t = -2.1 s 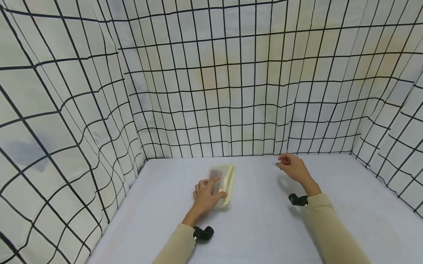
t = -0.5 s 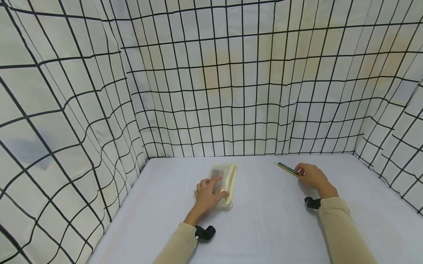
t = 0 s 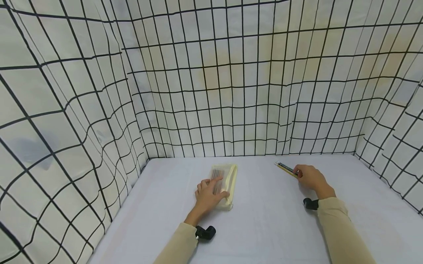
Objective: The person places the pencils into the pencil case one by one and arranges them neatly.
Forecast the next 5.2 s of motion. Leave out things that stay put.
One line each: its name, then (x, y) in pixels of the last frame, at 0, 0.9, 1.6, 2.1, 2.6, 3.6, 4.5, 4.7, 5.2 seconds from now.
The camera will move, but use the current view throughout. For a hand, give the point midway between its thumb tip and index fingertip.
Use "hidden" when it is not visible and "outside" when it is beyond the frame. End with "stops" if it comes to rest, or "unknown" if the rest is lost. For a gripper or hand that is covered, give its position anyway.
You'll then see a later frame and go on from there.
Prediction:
yellow pencil: (291, 174) (290, 176) (284, 172) (278, 169) (270, 169) (254, 180) (243, 188) (240, 186) (233, 187)
right hand: (288, 176) (284, 178) (274, 172) (269, 168) (261, 167) (245, 176) (235, 184) (231, 183) (225, 181)

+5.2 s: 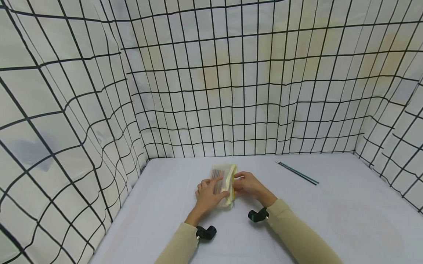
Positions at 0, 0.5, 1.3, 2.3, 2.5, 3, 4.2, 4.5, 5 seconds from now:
right hand: (225, 181) (223, 182) (241, 169) (276, 167) (280, 168) (284, 171) (287, 176) (287, 176) (280, 172)

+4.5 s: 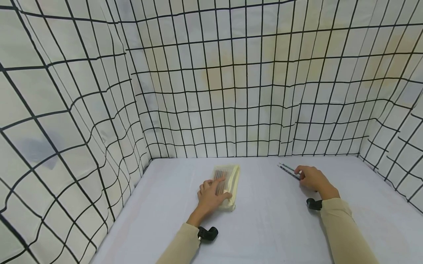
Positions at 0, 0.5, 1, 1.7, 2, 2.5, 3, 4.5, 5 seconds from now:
dark blue pencil: (295, 177) (294, 175) (286, 171) (278, 170) (273, 173) (264, 176) (255, 185) (235, 188) hidden
right hand: (289, 178) (283, 174) (275, 168) (267, 168) (262, 170) (254, 172) (245, 180) (225, 181) (227, 181)

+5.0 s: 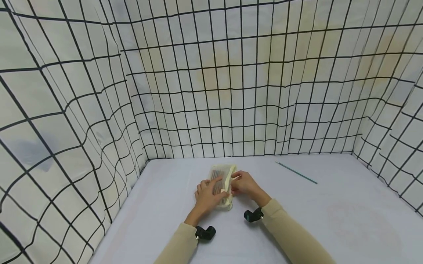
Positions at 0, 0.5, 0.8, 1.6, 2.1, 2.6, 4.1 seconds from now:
right hand: (223, 181) (238, 169) (250, 164) (276, 167) (285, 170) (290, 173) (285, 175)

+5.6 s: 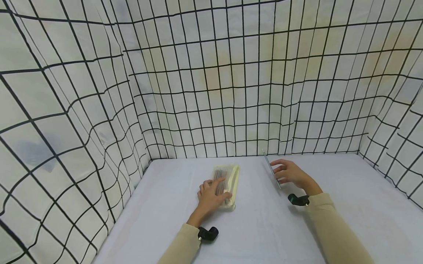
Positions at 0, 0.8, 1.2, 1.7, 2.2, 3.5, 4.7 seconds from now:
green pencil: (273, 173) (260, 178) (254, 182) (250, 188) (241, 188) hidden hidden
right hand: (264, 170) (251, 176) (246, 181) (241, 185) (233, 184) (227, 183) (241, 171)

